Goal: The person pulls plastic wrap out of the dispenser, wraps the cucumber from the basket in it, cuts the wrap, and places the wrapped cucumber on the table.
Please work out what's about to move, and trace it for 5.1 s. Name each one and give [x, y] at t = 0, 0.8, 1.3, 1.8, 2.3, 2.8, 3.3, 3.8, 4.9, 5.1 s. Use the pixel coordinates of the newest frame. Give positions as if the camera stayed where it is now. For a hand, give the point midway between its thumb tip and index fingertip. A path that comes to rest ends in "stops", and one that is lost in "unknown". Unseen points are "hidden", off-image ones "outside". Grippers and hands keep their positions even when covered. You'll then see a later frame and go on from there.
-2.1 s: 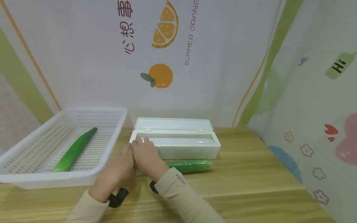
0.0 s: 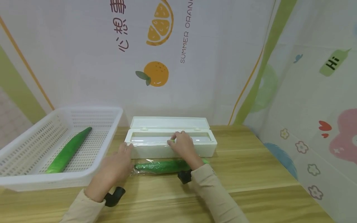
small green cutter slider: [172, 141] [176, 140] [190, 140] [199, 140] [204, 140] [213, 140] stops
left hand: [129, 154] [128, 154] [129, 154] [128, 154] [128, 155] [128, 155] [128, 155] [127, 153] [150, 166] [149, 167]
right hand: [167, 141] [171, 141] [184, 142] [191, 142] [197, 142] [205, 141] [209, 141] [209, 140] [189, 165] [189, 166]

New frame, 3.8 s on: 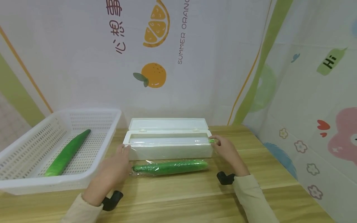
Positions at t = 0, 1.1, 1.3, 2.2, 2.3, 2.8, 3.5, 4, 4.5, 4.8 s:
green cucumber: [170, 167] [170, 166] [170, 167] [169, 176] [169, 176] [169, 177] [169, 173] [170, 169] [170, 166] [169, 164]
left hand: [125, 155] [148, 167] [147, 169] [146, 176] [147, 175] [147, 178] [148, 173] [147, 172] [146, 167] [144, 165]
right hand: [207, 141] [188, 166] [187, 167] [186, 178] [187, 178] [186, 177] [185, 172] [185, 164] [186, 164] [187, 165]

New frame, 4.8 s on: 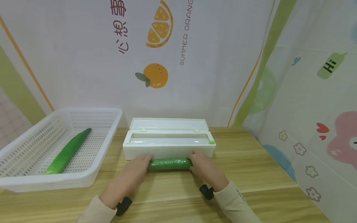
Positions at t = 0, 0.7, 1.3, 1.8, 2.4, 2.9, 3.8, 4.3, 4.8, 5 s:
green cucumber: [170, 164] [169, 165] [170, 169] [171, 160] [173, 154] [170, 149] [173, 141] [172, 143] [174, 152] [175, 150]
left hand: [145, 165] [146, 168] [145, 173] [147, 159] [148, 148] [138, 141] [139, 135] [135, 138] [136, 146] [137, 144]
right hand: [188, 166] [186, 166] [185, 165] [189, 156] [194, 149] [192, 148] [200, 143] [194, 146] [196, 160] [197, 158]

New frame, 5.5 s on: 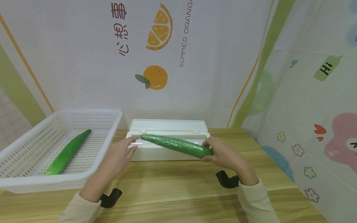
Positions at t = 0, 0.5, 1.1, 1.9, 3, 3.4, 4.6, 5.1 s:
green cucumber: [177, 145] [185, 138] [205, 131] [227, 135] [232, 149] [232, 149] hidden hidden
left hand: [135, 142] [134, 150] [134, 151] [134, 151] [134, 152] [134, 152] [132, 150] [132, 143]
right hand: [200, 155] [205, 151] [217, 144] [234, 149] [237, 160] [236, 160] [202, 143] [200, 144]

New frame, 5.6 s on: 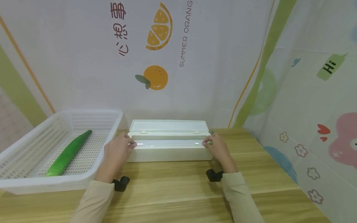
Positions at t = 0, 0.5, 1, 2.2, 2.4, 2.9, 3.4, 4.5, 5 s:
clear plastic wrap sheet: [170, 143] [169, 143] [170, 143] [170, 143] [170, 142] [169, 140] [169, 138] [169, 134] [169, 132]
left hand: [132, 146] [132, 143] [134, 145] [131, 140] [131, 139] [128, 135] [127, 133] [124, 125] [123, 121]
right hand: [201, 145] [201, 142] [201, 139] [202, 140] [202, 137] [202, 136] [204, 133] [207, 126] [209, 123]

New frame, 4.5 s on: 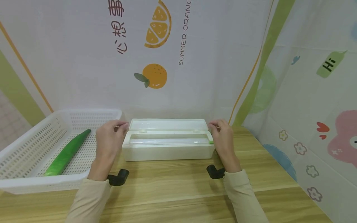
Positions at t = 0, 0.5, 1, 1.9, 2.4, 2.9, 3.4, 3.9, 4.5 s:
clear plastic wrap sheet: [168, 133] [169, 131] [169, 130] [169, 127] [169, 126] [170, 125] [169, 125] [170, 125] [167, 126]
left hand: [124, 124] [122, 120] [120, 118] [117, 114] [115, 111] [113, 110] [112, 109] [110, 108] [106, 109]
right hand: [207, 125] [208, 122] [211, 120] [215, 117] [217, 115] [220, 114] [222, 113] [224, 112] [217, 114]

